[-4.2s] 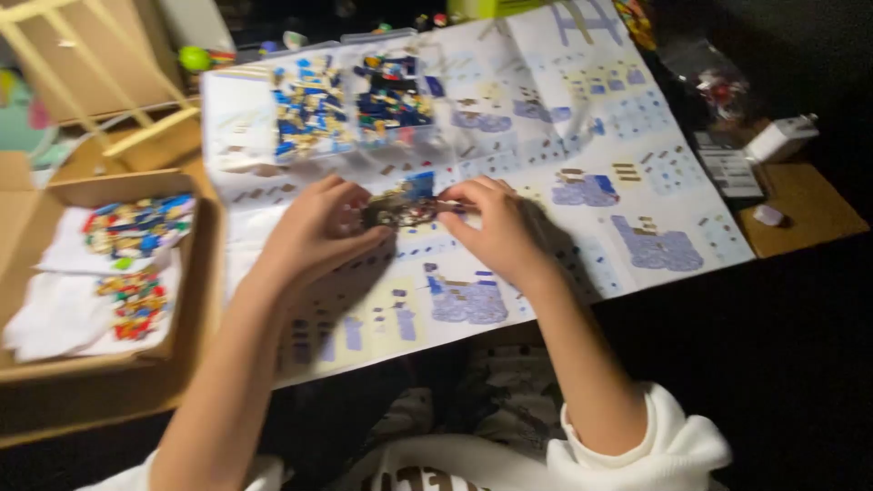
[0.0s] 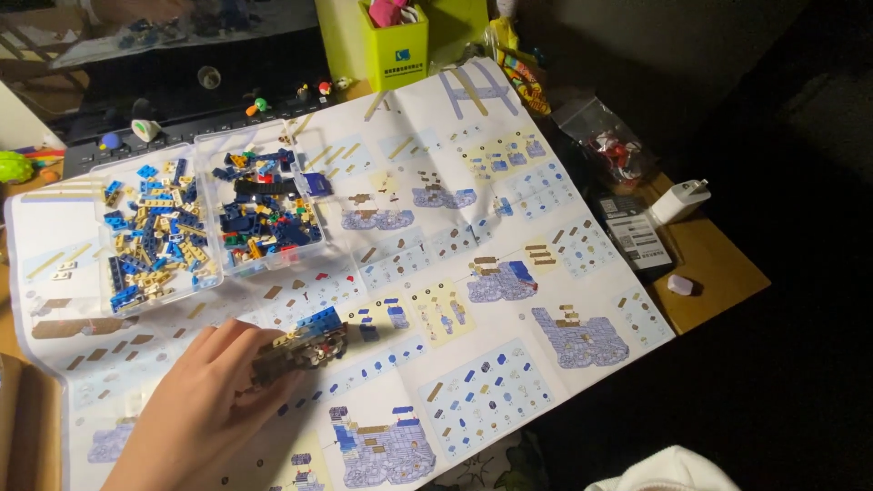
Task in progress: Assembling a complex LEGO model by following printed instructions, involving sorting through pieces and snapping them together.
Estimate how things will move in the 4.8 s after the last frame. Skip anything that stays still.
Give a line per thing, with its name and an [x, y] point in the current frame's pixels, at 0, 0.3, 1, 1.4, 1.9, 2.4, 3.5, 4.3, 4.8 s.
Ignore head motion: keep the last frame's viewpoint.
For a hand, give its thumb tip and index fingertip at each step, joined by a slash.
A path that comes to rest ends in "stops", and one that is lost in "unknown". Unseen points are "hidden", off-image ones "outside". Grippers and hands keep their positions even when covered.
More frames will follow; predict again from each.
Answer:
partly built LEGO model: [300, 349] [302, 348] [304, 345] [302, 343] [304, 346] [349, 320] [358, 325] [275, 362] [233, 368]
left hand: [301, 381]/[279, 358] [300, 381]/[282, 350] [303, 378]/[287, 346] [299, 376]/[285, 345] [296, 383]/[286, 342] [336, 359]/[332, 309] [350, 354]/[341, 314] [255, 401]/[240, 365] [238, 374]/[206, 346]

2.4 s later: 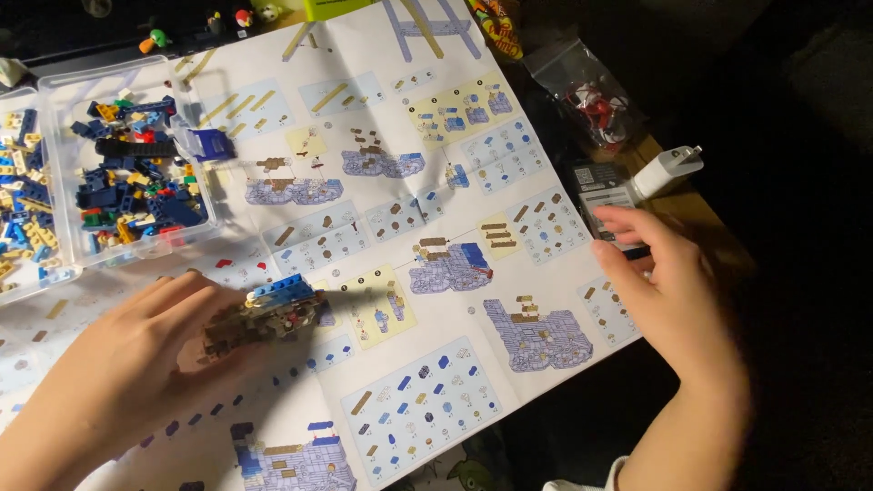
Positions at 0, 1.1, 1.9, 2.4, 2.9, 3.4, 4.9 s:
partly built LEGO model: [266, 316] [274, 323] [174, 367] [71, 400] [59, 395] [82, 380] [59, 405]
left hand: [249, 363]/[244, 304] [263, 359]/[250, 311] [147, 416]/[128, 372] [78, 408]/[35, 371] [62, 408]/[11, 403] [72, 386]/[30, 377] [38, 401]/[6, 405]
right hand: [606, 248]/[592, 216] [614, 243]/[561, 216] [575, 297]/[498, 275] [152, 282]/[136, 265] [64, 259]/[67, 247] [166, 313]/[149, 291] [191, 410]/[190, 355]

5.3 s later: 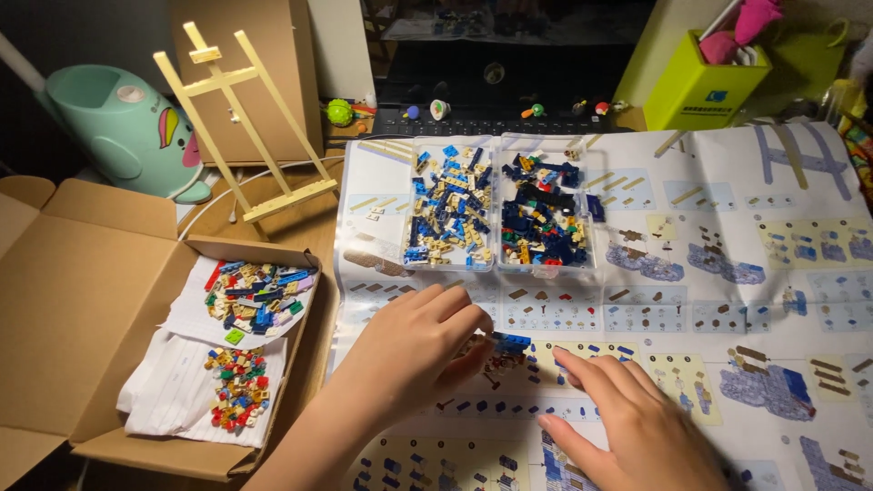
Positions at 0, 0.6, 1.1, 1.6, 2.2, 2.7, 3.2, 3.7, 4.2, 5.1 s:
partly built LEGO model: [501, 352] [496, 352] [479, 350] [484, 350] [491, 362] [503, 362] [511, 365] [512, 365] [453, 341] [454, 324]
left hand: [487, 342]/[474, 339] [484, 350]/[479, 339] [480, 355]/[473, 341] [479, 357]/[481, 342] [479, 372]/[471, 361] [478, 366]/[474, 353] [498, 386]/[473, 359] [484, 364]/[474, 356] [446, 358]/[430, 336] [453, 317]/[440, 315]
right hand: [546, 422]/[554, 352] [519, 412]/[530, 366] [525, 408]/[532, 362] [529, 409]/[538, 361] [521, 417]/[524, 367] [519, 418]/[523, 369] [528, 419]/[535, 382] [540, 410]/[536, 370] [570, 442]/[578, 356] [479, 205]/[487, 206]

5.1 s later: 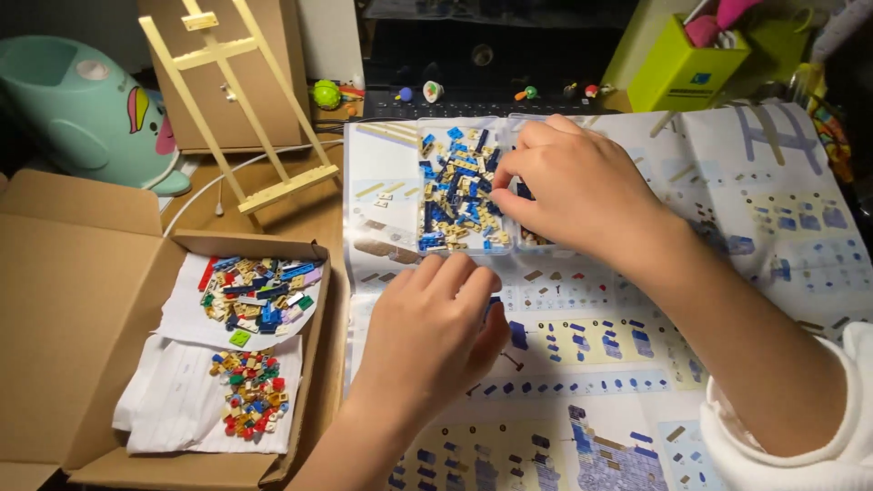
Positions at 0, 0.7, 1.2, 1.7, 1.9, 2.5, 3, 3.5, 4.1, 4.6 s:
partly built LEGO model: [488, 314] [499, 318] [428, 330] stops
left hand: [489, 306]/[478, 306] [497, 306]/[487, 311] [500, 302]/[508, 297] [566, 389]/[593, 362] [561, 384]/[580, 361] [552, 379]/[570, 358] [574, 380]/[577, 361] [586, 386]/[588, 369] [589, 392]/[591, 378] [584, 379]/[587, 362]
right hand: [502, 191]/[507, 193] [495, 189]/[499, 196] [528, 210]/[533, 209] [603, 375]/[589, 372] [602, 371]/[591, 362] [609, 377]/[603, 355] [618, 385]/[604, 362] [613, 386]/[599, 366] [612, 389]/[601, 368] [590, 385]/[587, 364]

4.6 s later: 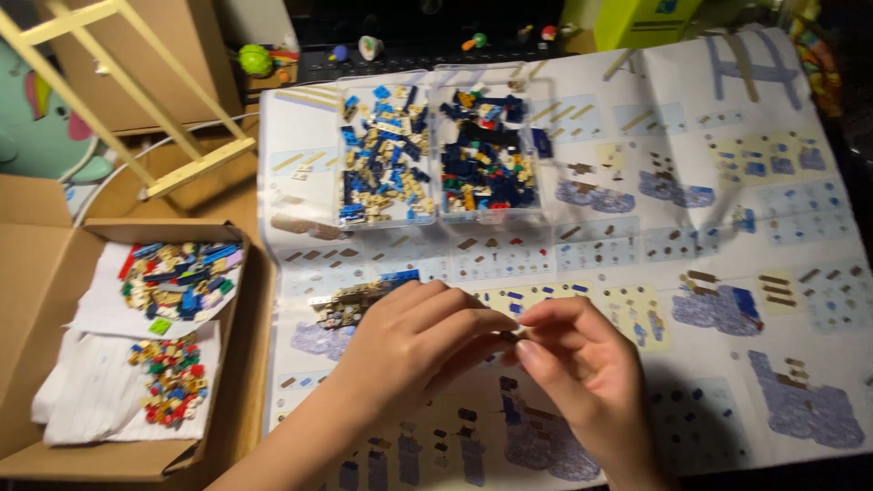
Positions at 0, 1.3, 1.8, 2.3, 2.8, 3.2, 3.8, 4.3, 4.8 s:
long tan LEGO plate: [510, 336] [474, 295] [526, 360] hidden hidden hidden hidden hidden hidden
left hand: [506, 340]/[512, 322] [459, 309]/[462, 314] [496, 365]/[508, 353] [485, 370]/[504, 351] [467, 363]/[481, 344] [474, 351]/[476, 347] [474, 340]/[473, 346] [487, 352]/[477, 350] [483, 338]/[470, 357]
right hand: [525, 346]/[525, 324] [598, 334]/[582, 286] [403, 115]/[401, 122] [380, 98]/[375, 105] [418, 96]/[413, 106] [441, 85]/[436, 94] [521, 107]/[515, 110] [358, 105]/[358, 104] [345, 117]/[350, 114]

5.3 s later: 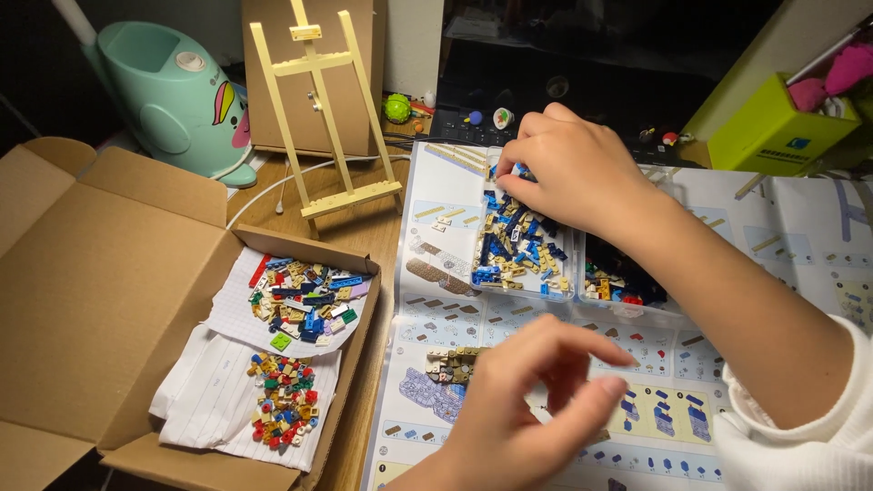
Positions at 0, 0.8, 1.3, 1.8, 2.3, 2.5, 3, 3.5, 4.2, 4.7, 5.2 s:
short narrow tan LEGO plate: hidden [456, 273] [456, 273] [467, 275] [471, 275] [470, 276] [466, 275] [468, 278] hidden hidden [620, 441]
small tan LEGO piece: hidden hidden hidden hidden hidden hidden hidden [512, 237] [723, 442] [712, 457] hidden
left hand: [614, 378]/[620, 359] [382, 264]/[458, 228] [383, 264]/[460, 228] [390, 264]/[472, 229] [396, 263]/[475, 228] [396, 264]/[475, 228] [393, 266]/[469, 227] [394, 267]/[475, 229] [544, 318]/[547, 260] [696, 430]/[685, 345] [640, 481]/[629, 382]
right hand: [503, 177]/[506, 179] [520, 234]/[515, 237] [512, 241]/[504, 238] [515, 243]/[513, 243] [517, 237]/[516, 243] [515, 242]/[511, 243] [518, 251]/[505, 246] [525, 241]/[516, 233] [720, 451]/[715, 437] [696, 462]/[706, 433] [665, 487]/[685, 472]

